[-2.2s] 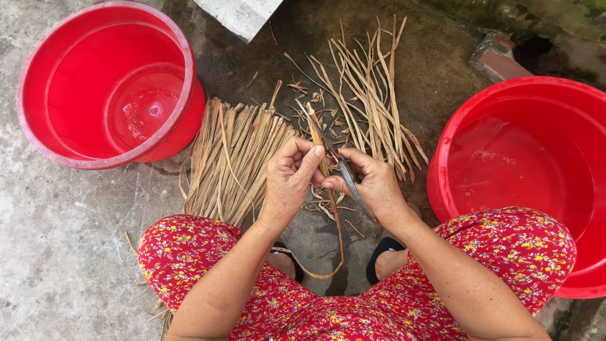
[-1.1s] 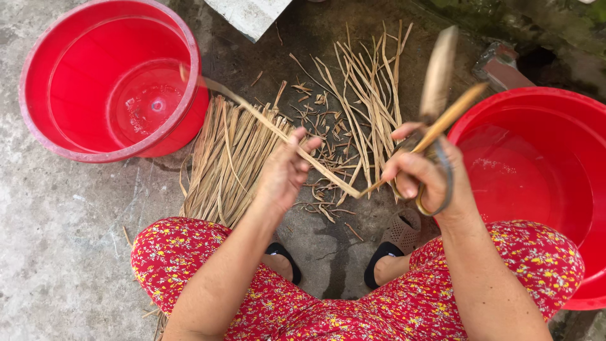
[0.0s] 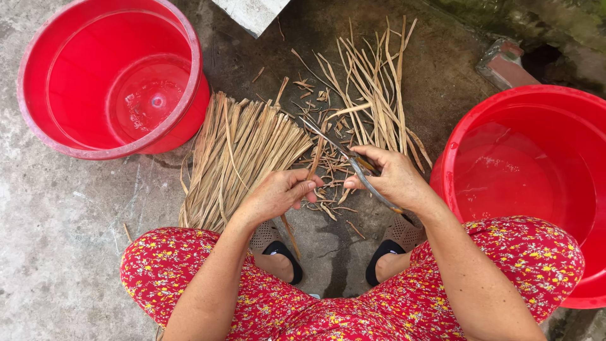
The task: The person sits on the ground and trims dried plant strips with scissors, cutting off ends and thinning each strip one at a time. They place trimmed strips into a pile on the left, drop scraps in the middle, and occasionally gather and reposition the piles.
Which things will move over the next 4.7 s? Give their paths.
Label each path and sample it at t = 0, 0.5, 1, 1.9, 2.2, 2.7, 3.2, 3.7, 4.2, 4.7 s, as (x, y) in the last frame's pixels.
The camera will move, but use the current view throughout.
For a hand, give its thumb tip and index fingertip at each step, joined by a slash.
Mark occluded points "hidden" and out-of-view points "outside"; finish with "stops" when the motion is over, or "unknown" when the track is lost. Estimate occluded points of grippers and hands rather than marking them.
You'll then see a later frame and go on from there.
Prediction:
metal scissors: (352, 159) (330, 180) (369, 126) (445, 125) (421, 133) (442, 105) (395, 120) (351, 153) (347, 155) (338, 155)
dried plant strip: (305, 185) (281, 157) (334, 85) hidden hidden hidden hidden hidden hidden hidden
dried plant strip: hidden hidden hidden hidden hidden (333, 166) (344, 162) (331, 182) (326, 182) (321, 173)
left hand: (314, 183)/(321, 185) (275, 145)/(291, 145) (228, 125)/(228, 112) (272, 185)/(260, 176) (274, 172)/(266, 171) (326, 179)/(329, 176) (345, 168)/(339, 159) (331, 152)/(324, 151) (318, 150)/(323, 149) (315, 148)/(318, 148)
right hand: (345, 185)/(347, 152) (316, 198)/(319, 172) (357, 146)/(368, 124) (419, 149)/(434, 126) (402, 153)/(413, 130) (410, 122)/(432, 102) (366, 151)/(380, 123) (333, 187)/(351, 137) (327, 191)/(347, 140) (321, 195)/(342, 141)

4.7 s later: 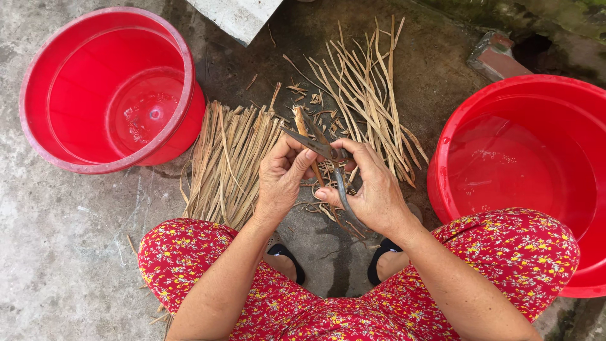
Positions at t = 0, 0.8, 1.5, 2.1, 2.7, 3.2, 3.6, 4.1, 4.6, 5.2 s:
metal scissors: (332, 157) (341, 158) (405, 128) (377, 144) (355, 142) (352, 144) (301, 189) (395, 113) (403, 130) (400, 122)
dried plant strip: (317, 175) (319, 189) (353, 172) (273, 156) (296, 180) (283, 180) (242, 149) hidden hidden hidden
left hand: (310, 152)/(313, 151) (316, 154)/(314, 154) (290, 136)/(307, 134) (280, 157)/(292, 159) (298, 195)/(304, 200) (287, 188)/(293, 193) (228, 137)/(242, 134) (244, 141)/(245, 134) (277, 189)/(273, 188) (317, 155)/(315, 144)
right hand: (317, 197)/(336, 143) (326, 187)/(331, 155) (378, 167)/(371, 141) (366, 163)/(365, 129) (350, 166)/(344, 139) (346, 162)/(342, 150) (300, 213)/(302, 187) (389, 130)/(399, 116) (388, 149)/(402, 125) (381, 139)/(393, 124)

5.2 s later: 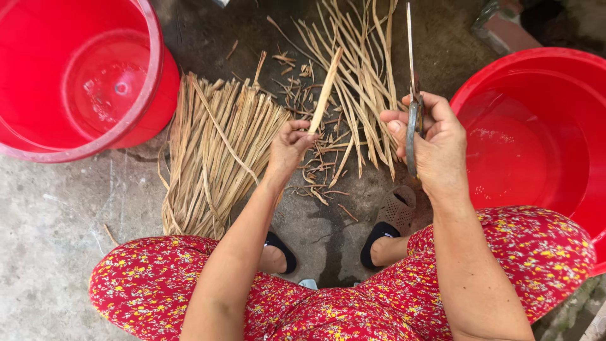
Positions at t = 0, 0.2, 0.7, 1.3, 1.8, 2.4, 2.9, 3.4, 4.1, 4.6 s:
metal scissors: (415, 99) (442, 82) (402, 92) (360, 139) (348, 145) (335, 143) (338, 152) (335, 152) (456, 124) (358, 157)
dried plant strip: (315, 121) (331, 135) (341, 160) (328, 171) (326, 183) (324, 189) (336, 191) (331, 192) (389, 145) (280, 150)
left hand: (317, 133)/(314, 121) (326, 147)/(328, 130) (351, 168)/(339, 145) (324, 147)/(333, 132) (317, 146)/(328, 135) (307, 139)/(319, 137) (314, 142)/(322, 145) (310, 142)/(318, 144) (308, 142)/(338, 157) (280, 139)/(287, 132)
right hand: (393, 121)/(407, 102) (410, 99)/(434, 75) (367, 124)/(384, 94) (340, 178)/(361, 120) (331, 178)/(350, 127) (322, 189)/(341, 130) (323, 191)/(340, 139) (325, 183)/(333, 144) (390, 148)/(414, 117) (342, 178)/(345, 134)

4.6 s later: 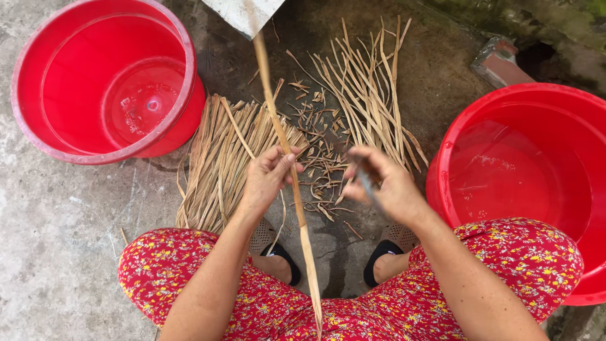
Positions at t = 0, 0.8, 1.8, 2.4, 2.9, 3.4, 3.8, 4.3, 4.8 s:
metal scissors: (362, 173) (368, 142) (400, 108) (440, 125) (416, 143) (400, 125) (408, 123) (377, 137) (350, 153)
dried plant strip: (291, 166) (292, 195) (365, 100) hidden hidden hidden hidden hidden hidden
dried plant strip: hidden hidden hidden hidden hidden (293, 153) (344, 178) (337, 180) (327, 179)
dried plant strip: (252, 154) (252, 154) (252, 154) (252, 154) (265, 151) (306, 147) hidden hidden hidden
left hand: (291, 156)/(298, 150) (290, 205)/(292, 204) (258, 143)/(262, 135) (276, 171)/(274, 162) (277, 172)/(272, 173) (293, 159)/(286, 154) (336, 179)/(331, 170) (334, 160)/(337, 154) (323, 154)/(321, 153)
right hand: (346, 192)/(351, 153) (357, 163)/(362, 143) (398, 125)/(407, 109) (418, 149)/(435, 120) (403, 164)/(418, 135) (380, 140)/(391, 119) (375, 142)/(393, 116) (350, 168)/(369, 127) (330, 182)/(349, 141)

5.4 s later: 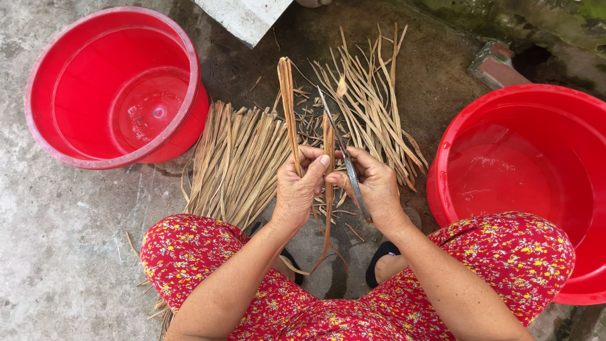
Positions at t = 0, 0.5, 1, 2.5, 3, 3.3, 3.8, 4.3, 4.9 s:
metal scissors: (346, 158) (359, 148) (418, 123) (344, 161) (343, 166) (341, 163) (340, 164) (469, 150) (327, 201)
dried plant strip: (329, 185) (333, 186) (356, 179) (309, 180) (309, 181) (307, 181) (309, 165) (401, 145) (255, 173)
dried plant strip: (299, 170) (308, 176) (341, 188) (330, 192) (327, 197) (324, 197) (323, 197) (399, 141) (263, 183)
left hand: (322, 158)/(322, 158) (333, 167)/(332, 160) (359, 193)/(353, 180) (323, 163)/(323, 159) (321, 161)/(321, 161) (319, 163)/(320, 162) (327, 162)/(323, 143) (340, 176)/(366, 186) (217, 121)/(237, 112)
right hand: (330, 178)/(338, 154) (338, 166)/(349, 144) (377, 144)/(397, 122) (326, 185)/(337, 152) (328, 186)/(330, 162) (328, 185)/(331, 168) (322, 186)/(329, 154) (406, 144)/(439, 120) (335, 219)/(324, 191)

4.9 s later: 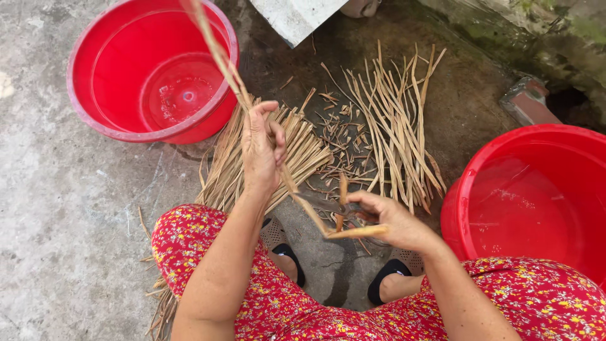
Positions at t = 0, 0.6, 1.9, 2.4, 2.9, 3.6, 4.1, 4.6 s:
metal scissors: (347, 210) (384, 169) (414, 151) (435, 143) (389, 164) (352, 179) (458, 124) (486, 139)
dried plant strip: (282, 170) (306, 149) (323, 180) (330, 196) (290, 191) (322, 111) hidden hidden
dried plant strip: (288, 182) (309, 144) (315, 168) (323, 182) (292, 168) (308, 102) hidden hidden
left hand: (255, 113)/(274, 108) (302, 151)/(321, 160) (327, 178)/(336, 189) (330, 196)/(334, 212) (299, 167)/(310, 177) (276, 137)/(273, 119) (282, 137)/(281, 132) (298, 186)/(288, 175)
right hand: (352, 229)/(346, 200) (376, 196)/(380, 158) (400, 179)/(405, 143) (415, 170)/(426, 135) (368, 184)/(377, 156) (338, 188)/(347, 169) (443, 133)/(456, 125) (468, 158)/(479, 138)

